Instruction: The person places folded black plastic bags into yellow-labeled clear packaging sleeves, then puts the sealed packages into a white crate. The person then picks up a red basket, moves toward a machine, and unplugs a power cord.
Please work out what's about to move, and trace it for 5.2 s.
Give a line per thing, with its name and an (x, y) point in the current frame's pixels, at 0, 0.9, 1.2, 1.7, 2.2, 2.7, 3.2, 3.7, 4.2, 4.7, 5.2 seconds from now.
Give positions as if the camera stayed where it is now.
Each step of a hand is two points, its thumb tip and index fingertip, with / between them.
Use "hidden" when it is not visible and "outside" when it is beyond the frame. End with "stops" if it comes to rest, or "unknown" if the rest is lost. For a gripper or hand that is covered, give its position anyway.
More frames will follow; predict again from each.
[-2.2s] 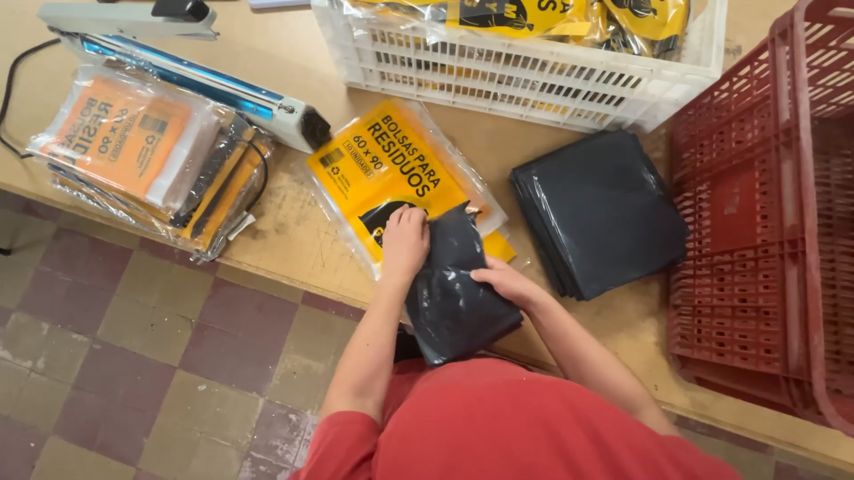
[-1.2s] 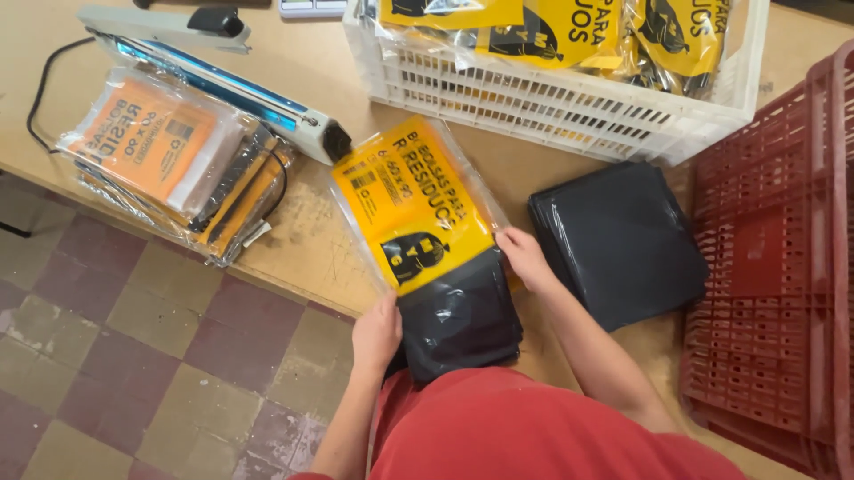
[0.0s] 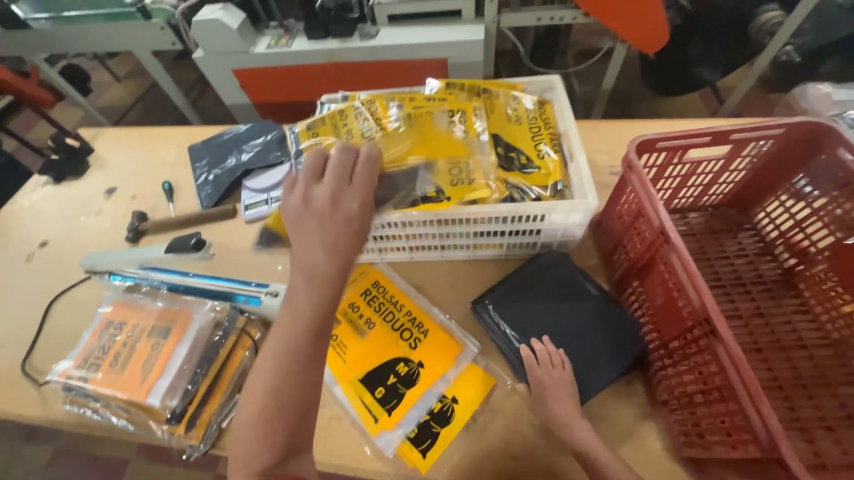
yellow-labeled clear sleeve: (374, 163) (427, 179) (427, 179) (427, 179) (427, 179) (427, 179) (427, 179) (427, 179) (427, 179) (427, 179) hidden
folded black plastic bags: (563, 323) (499, 373) (499, 379) (537, 371) (522, 396) (457, 421) (449, 425) (461, 456) (452, 412) hidden hidden
yellow-labeled clear sleeve: (387, 349) (387, 349) (387, 349) (376, 334) (379, 335) (372, 325) (370, 335) (432, 403) (455, 377) (480, 132) (436, 201)
left hand: (373, 147)/(367, 156) (456, 350)/(452, 341) (464, 358)/(467, 349) (405, 415)/(397, 393) (394, 377)/(398, 388) (419, 381)/(400, 364) (379, 417)/(366, 402) outside (405, 429)/(421, 401) (436, 132)/(441, 124) (477, 359)/(471, 353)
right hand: (521, 385)/(523, 349) (495, 427)/(491, 413) (523, 366)/(519, 324) (572, 366)/(565, 356) (559, 392)/(553, 377) (487, 407)/(480, 390) (448, 329)/(453, 332) (519, 444)/(528, 452) (495, 394)/(495, 414) (529, 379)/(527, 353) (533, 365)/(528, 348)

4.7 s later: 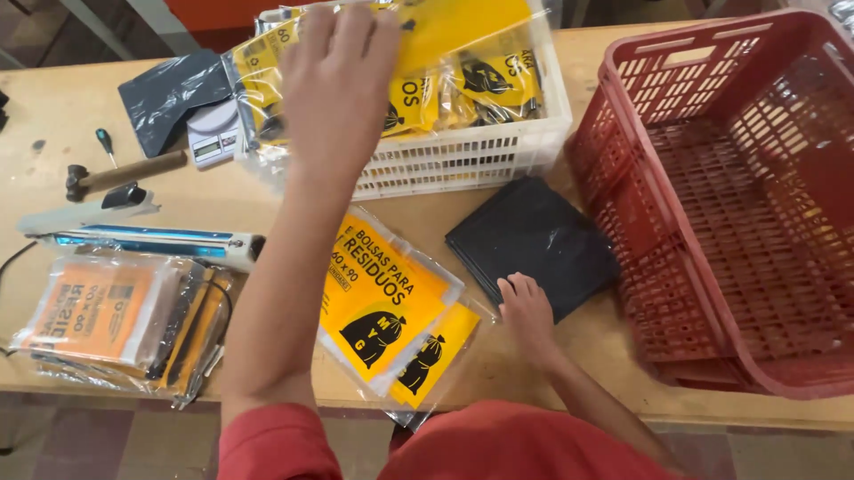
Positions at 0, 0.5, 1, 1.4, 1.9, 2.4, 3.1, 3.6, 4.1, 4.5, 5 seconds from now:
yellow-labeled clear sleeve: (434, 33) (394, 122) stops
folded black plastic bags: (534, 247) (534, 247) (494, 317) (491, 331) (514, 334) (488, 349) (478, 339) (468, 331) (465, 340) (457, 332) (419, 358)
yellow-labeled clear sleeve: (376, 293) (376, 293) (376, 293) (376, 293) (360, 283) (343, 269) stops
left hand: (380, 34)/(385, 24) (452, 291)/(446, 286) (452, 303)/(441, 293) (449, 307)/(452, 302) (390, 350)/(384, 343) (377, 301)/(381, 303) (388, 322)/(384, 328) (395, 311)/(385, 316) (394, 310)/(386, 311) (393, 304)/(385, 308) (389, 306)/(385, 304)
right hand: (506, 306)/(503, 281) (509, 292)/(504, 277) (479, 375)/(464, 360) (499, 310)/(505, 258) (536, 322)/(528, 311) (507, 334)/(498, 327) (505, 316)/(499, 306) (493, 312)/(490, 304) (489, 318)/(485, 314) (477, 313)/(475, 307) (419, 330)/(412, 318)

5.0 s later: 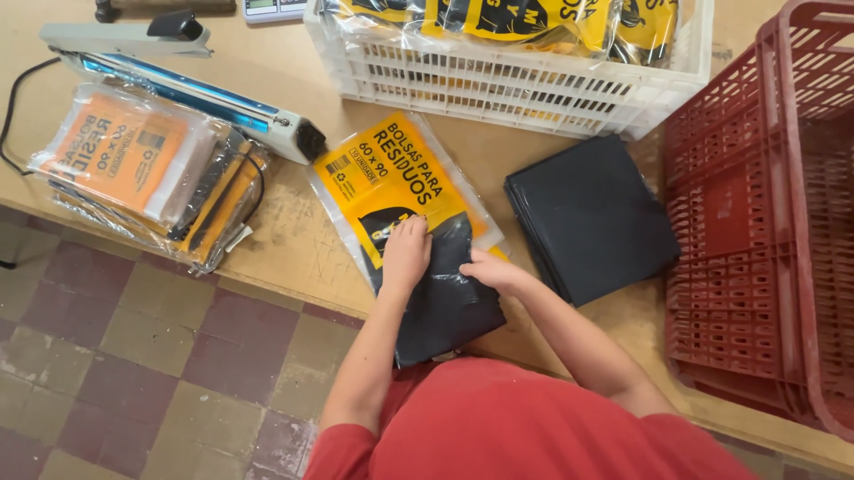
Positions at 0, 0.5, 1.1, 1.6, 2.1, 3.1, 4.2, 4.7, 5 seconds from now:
folded black plastic bags: (444, 293) (436, 298) (456, 320) (450, 162) hidden hidden hidden hidden hidden
yellow-labeled clear sleeve: (391, 187) (387, 195) (459, 284) (435, 152) outside outside outside stops
folded black plastic bags: (594, 217) (594, 217) (594, 217) (594, 217) (594, 217) (594, 217) (585, 206) (539, 234) (535, 260)
left hand: (429, 234)/(425, 231) (370, 283)/(357, 265) (435, 343)/(412, 303) (390, 122)/(398, 107) (435, 69)/(443, 59) (413, 3)/outside (466, 47)/(455, 58) (490, 201)/(492, 190) (495, 226)/(503, 219)
right hand: (453, 266)/(447, 253) (460, 218)/(463, 218) (507, 310)/(522, 320) (545, 265)/(545, 252) (550, 268)/(561, 247) (575, 269)/(565, 245) (543, 259)/(531, 238) (503, 292)/(494, 280) (561, 254)/(572, 217)

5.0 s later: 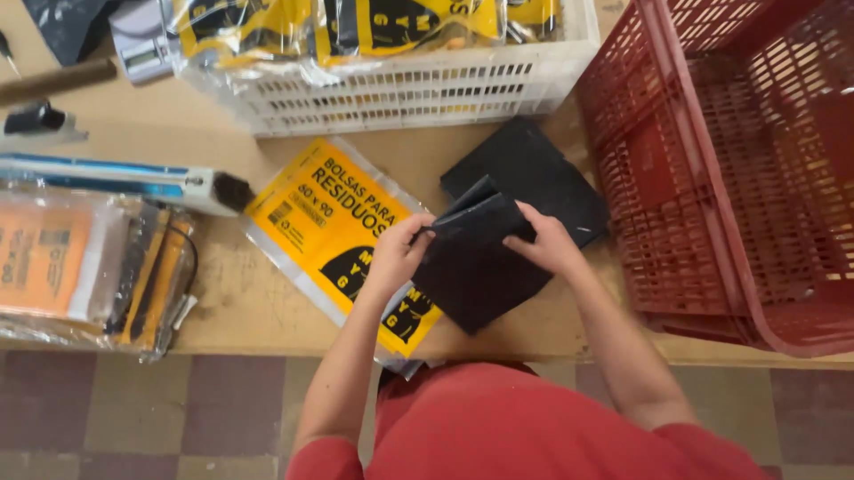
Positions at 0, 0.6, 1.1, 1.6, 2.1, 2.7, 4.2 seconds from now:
folded black plastic bags: (480, 256) (490, 291) (461, 297) (480, 283) (473, 294) (415, 309) (421, 328)
yellow-labeled clear sleeve: (334, 227) (347, 218) (340, 221) (336, 216) (341, 216) (332, 218) (435, 296)
left hand: (434, 232)/(439, 224) (381, 274)/(374, 274) (376, 279)/(371, 263) (374, 282)/(369, 288) (380, 258)/(371, 272) (364, 284)/(363, 280) (410, 345)/(370, 291)
right hand: (507, 240)/(509, 201) (524, 275)/(516, 257) (492, 278)/(484, 261) (518, 261)/(513, 253) (508, 273)/(503, 265) (427, 256)/(430, 249) (469, 322)/(477, 339)

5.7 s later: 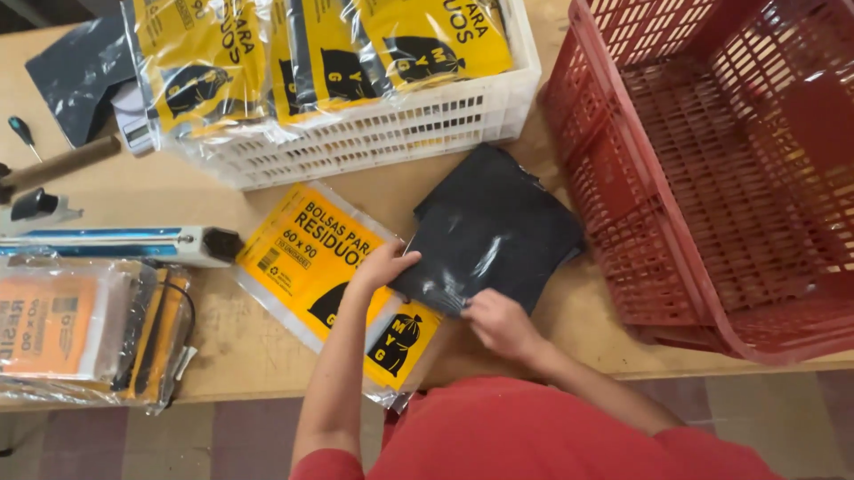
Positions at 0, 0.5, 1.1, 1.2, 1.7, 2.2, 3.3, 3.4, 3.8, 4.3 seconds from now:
folded black plastic bags: (478, 253) (454, 313) (478, 306) (474, 316) (457, 341) (450, 325) (400, 339) (401, 335) (402, 344) (400, 343)
left hand: (425, 255)/(410, 253) (409, 297)/(410, 277) (357, 310)/(352, 312) (356, 309)/(352, 310) (350, 305)/(353, 309) (351, 306)/(355, 306) (336, 367)/(331, 357) (340, 366)/(332, 356) (343, 368)/(336, 357) (344, 373)/(339, 361)
right hand: (469, 320)/(470, 318) (484, 281)/(485, 278) (515, 287)/(504, 273) (510, 296)/(500, 282) (491, 320)/(480, 307) (484, 308)/(474, 298) (397, 258)/(407, 255) (400, 251)/(408, 258) (392, 274)/(400, 284) (400, 243)/(397, 270)

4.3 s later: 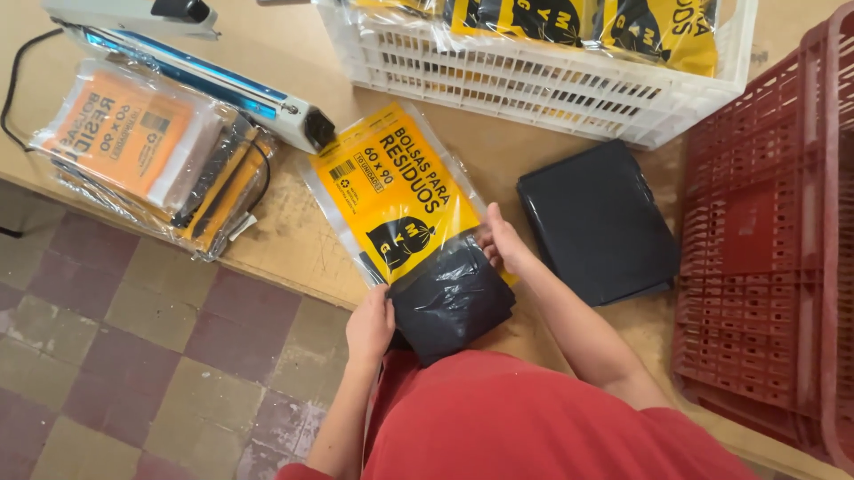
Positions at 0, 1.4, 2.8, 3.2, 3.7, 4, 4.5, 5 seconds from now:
folded black plastic bags: (451, 297) (492, 79) hidden hidden hidden hidden hidden hidden
yellow-labeled clear sleeve: (396, 197) (467, 41) (490, 39) stops
folded black plastic bags: (599, 221) (599, 221) (545, 280) (548, 298) (552, 288) (517, 303) (507, 294) (529, 293)
yellow-labeled clear sleeve: hidden (409, 215) (409, 215) (409, 215) (403, 199) (406, 191) stops
left hand: (389, 302)/(388, 289) (411, 13)/(435, 34) (503, 240)/(500, 253) (520, 267)/(526, 260) (435, 285)/(425, 263) (432, 242)/(430, 249) (437, 287)/(432, 254) (432, 261)/(434, 258)
right hand: (494, 204)/(474, 228) (533, 283)/(547, 259) (541, 339)/(507, 324) (574, 285)/(588, 244) (592, 280)/(592, 283) (552, 300)/(550, 297) (540, 288)/(538, 285) (566, 287)/(566, 289)

